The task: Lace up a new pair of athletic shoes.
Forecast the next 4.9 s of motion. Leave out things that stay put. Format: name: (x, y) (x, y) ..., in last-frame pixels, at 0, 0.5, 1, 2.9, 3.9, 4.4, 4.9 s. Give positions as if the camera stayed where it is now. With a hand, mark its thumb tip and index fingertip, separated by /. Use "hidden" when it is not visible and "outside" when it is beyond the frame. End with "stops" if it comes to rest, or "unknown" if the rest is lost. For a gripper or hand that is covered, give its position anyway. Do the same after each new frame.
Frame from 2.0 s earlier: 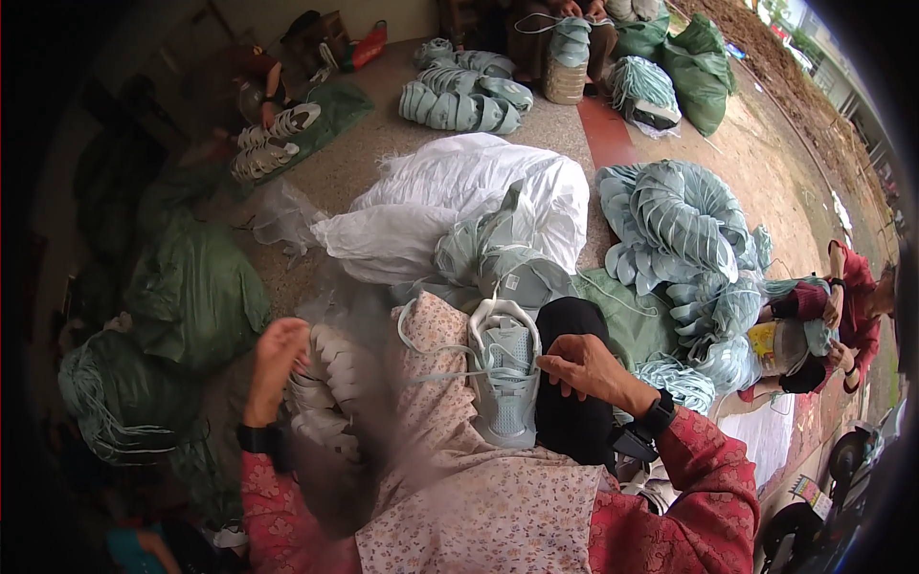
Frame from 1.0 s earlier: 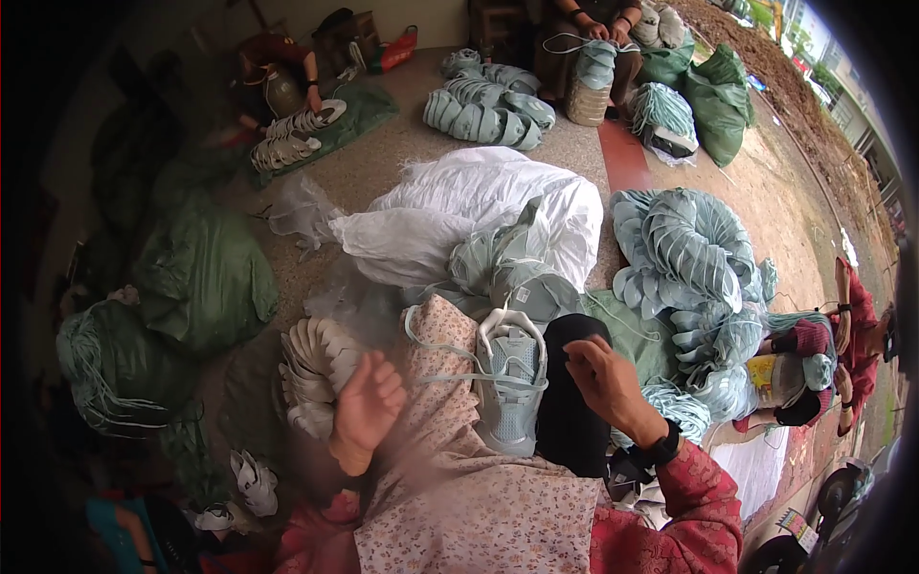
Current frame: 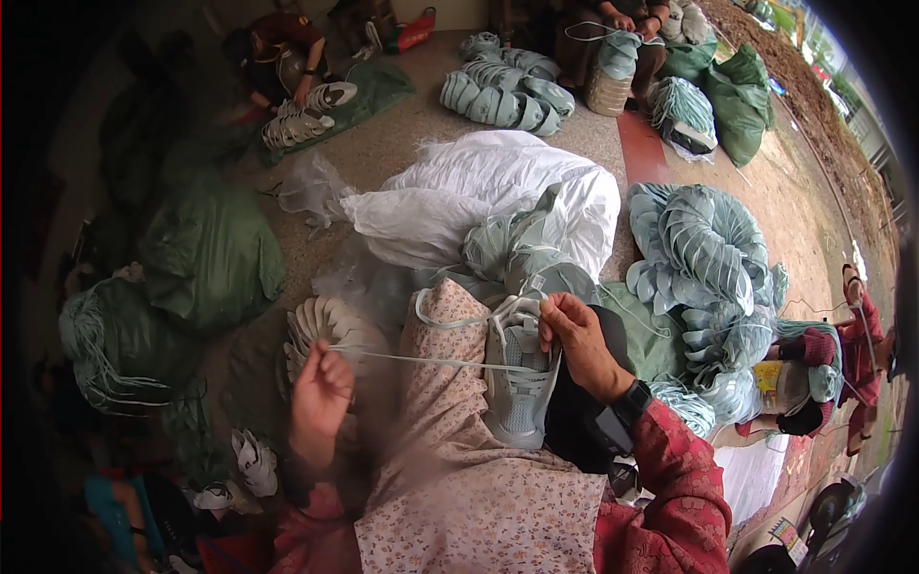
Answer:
light blue athletic shoe: (521, 373) (521, 359) (521, 359) (521, 359) (521, 359) (521, 359) (501, 343)
light blue shoelace: (474, 364) (490, 372) (497, 377) (546, 371) (546, 371) (546, 371) (493, 333)
left hand: (310, 346)/(320, 345) (240, 373)/(245, 363) (242, 377)/(245, 367) (472, 322)/(467, 320) (467, 306)/(466, 308) (464, 302)/(459, 305) (486, 288)/(486, 296)
right hand: (545, 305)/(543, 313) (740, 392)/(737, 393) (637, 402)/(636, 406) (590, 336)/(589, 307) (599, 324)/(587, 304) (575, 325)/(564, 308) (505, 300)/(509, 292)

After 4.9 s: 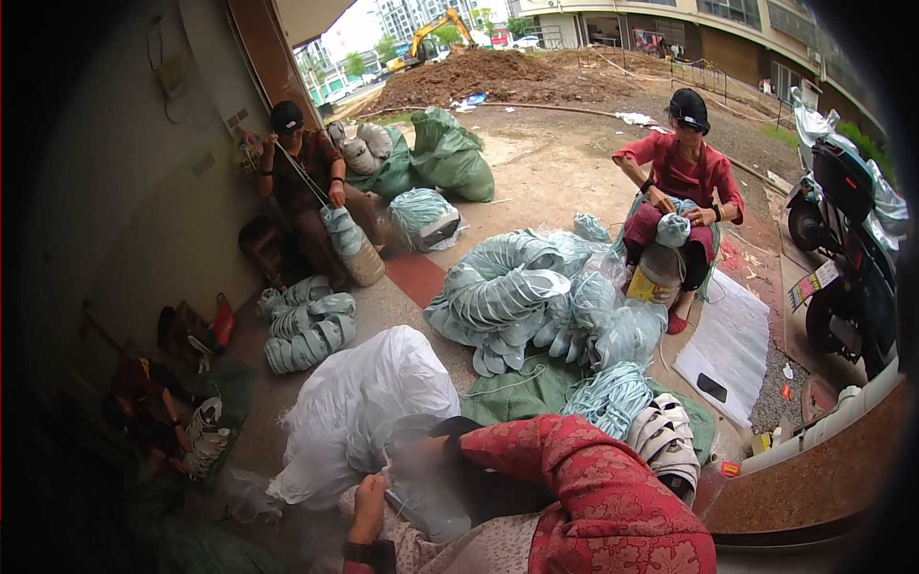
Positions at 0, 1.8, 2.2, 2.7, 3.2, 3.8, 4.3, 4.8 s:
light blue athletic shoe: (428, 499) (447, 502) (449, 504) (446, 505) (446, 505) (441, 508) (441, 514) (435, 504)
light blue shoelace: (399, 501) (409, 522) (421, 520) (427, 515) (426, 515) (417, 520) (426, 526) (422, 499)
left hand: (381, 479)/(388, 483) (390, 515)/(387, 521) (416, 523)/(411, 525) (421, 524)/(418, 528) (418, 516)/(417, 521) (414, 517)/(402, 508) (422, 525)/(407, 522) (432, 517)/(417, 512)
right hand: (399, 476)/(402, 468) (408, 467)/(409, 458) (408, 472)/(410, 462) (406, 476)/(407, 463) (403, 476)/(407, 465) (401, 475)/(406, 465) (423, 512)/(411, 512) (414, 431)/(417, 439)

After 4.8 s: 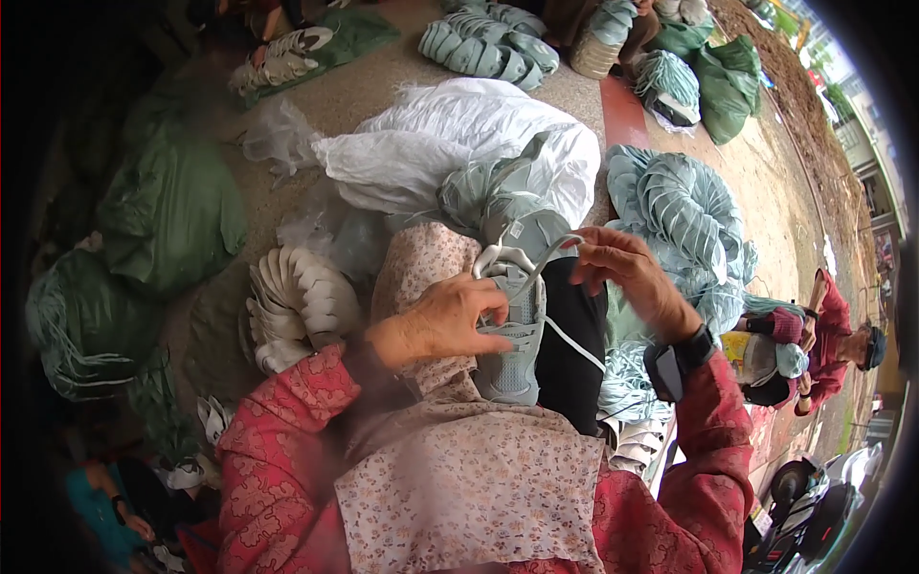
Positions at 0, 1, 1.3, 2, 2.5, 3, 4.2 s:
light blue shoelace: (526, 319) (527, 314) (561, 325) (511, 317) (518, 323) (510, 323) (505, 326)
left hand: (503, 339)/(491, 317) (494, 339)/(498, 319) (539, 334)/(534, 324) (165, 259)/(177, 269) (148, 264)/(157, 255) (473, 276)/(483, 286) (491, 288)/(494, 300)
right hand: (600, 248)/(596, 260) (800, 291)/(800, 295) (872, 319)/(868, 299) (595, 327)/(592, 341) (779, 357)/(776, 355) (586, 303)/(581, 298) (534, 316)/(533, 305)

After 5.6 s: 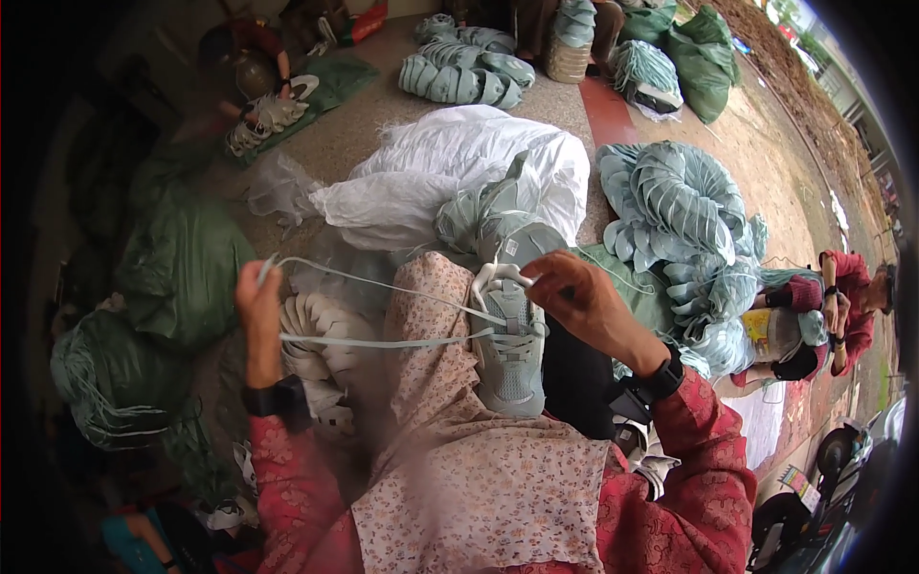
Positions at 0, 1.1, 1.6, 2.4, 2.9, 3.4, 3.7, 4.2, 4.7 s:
light blue shoelace: (488, 330) (509, 333) (493, 329) (505, 337) stops
left hand: (280, 270)/(278, 271) (499, 336)/(504, 321) (425, 298)/(429, 304) (490, 319)/(489, 312) (490, 326)/(485, 324) (493, 329)/(490, 326) (490, 323)/(486, 322) (499, 328)/(496, 323) (498, 327)/(497, 323)
right hand: (538, 298)/(532, 285) (529, 323)/(531, 321) (542, 303)/(541, 303) (554, 314)/(551, 309) (554, 316)/(550, 310) (530, 322)/(537, 324) (522, 324)/(536, 327) (520, 328)/(533, 329) (526, 333)/(531, 327)

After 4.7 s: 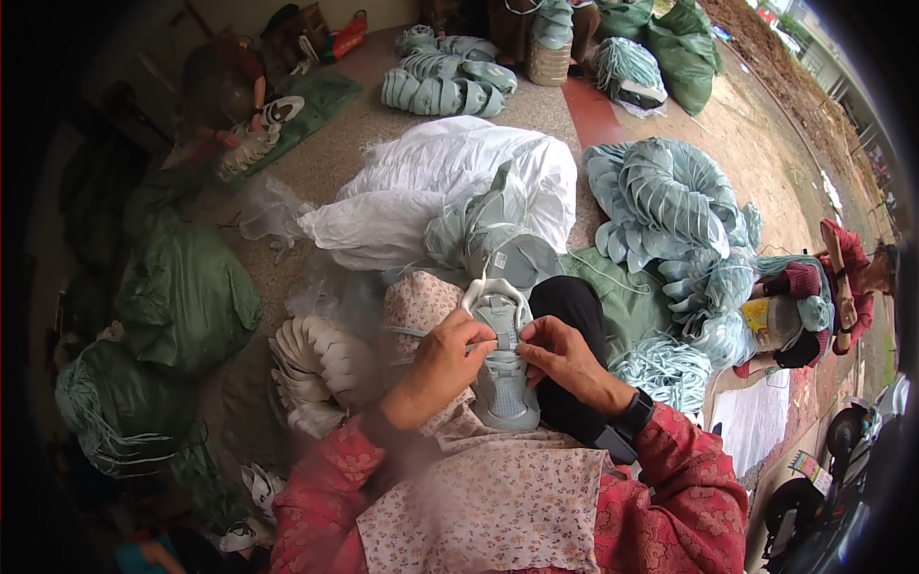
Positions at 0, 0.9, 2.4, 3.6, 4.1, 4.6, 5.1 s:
light blue shoelace: (503, 356) (500, 342) (513, 346) (528, 349) (506, 341) (486, 332) (504, 352)
left hand: (490, 343)/(489, 338) (441, 315)/(438, 305) (516, 337)/(514, 331) (519, 343)/(519, 335) (465, 287)/(459, 286) (269, 252)/(266, 246) (510, 329)/(510, 314)
right hand: (519, 347)/(524, 340) (702, 264)/(688, 261) (541, 340)/(539, 342) (545, 341)/(521, 311) (535, 334)/(528, 317) (539, 324)/(524, 308) (540, 307)/(524, 306)

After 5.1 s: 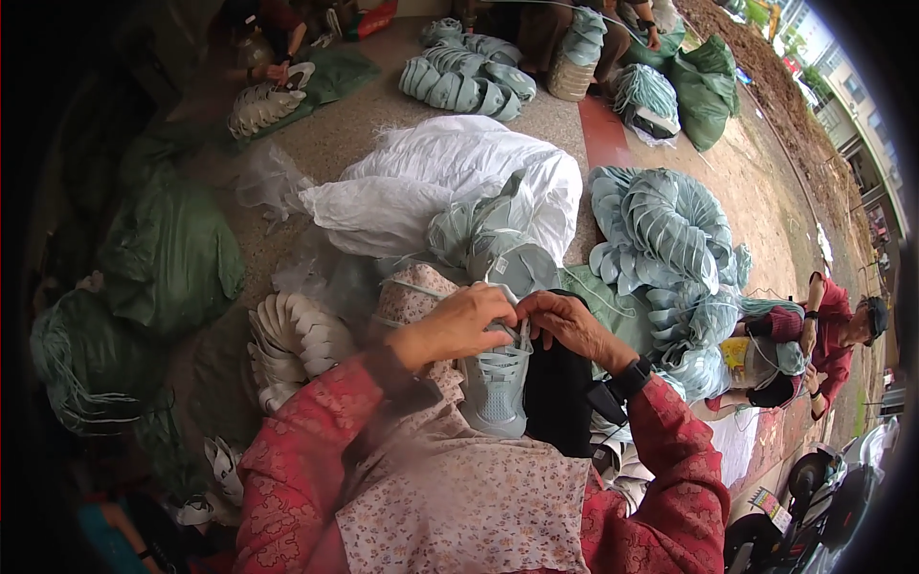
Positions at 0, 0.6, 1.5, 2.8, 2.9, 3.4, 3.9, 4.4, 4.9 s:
light blue athletic shoe: (497, 363) (486, 363) (509, 357) (511, 358) (512, 358) (511, 357) (517, 367) (502, 363) (497, 364)
left hand: (506, 335)/(508, 321) (445, 342)/(466, 360) (241, 341)/(253, 333) (463, 344)/(460, 344) (463, 344)/(460, 344) (462, 336)/(467, 317) (467, 356)/(462, 344) (464, 350)/(466, 338) (483, 364)/(476, 349)
right hand: (537, 318)/(521, 315) (506, 326)/(512, 320) (660, 379)/(661, 371) (493, 376)/(486, 348) (493, 376)/(486, 348) (492, 381)/(483, 349) (507, 388)/(489, 366) (483, 348)/(478, 339) (551, 262)/(540, 276)

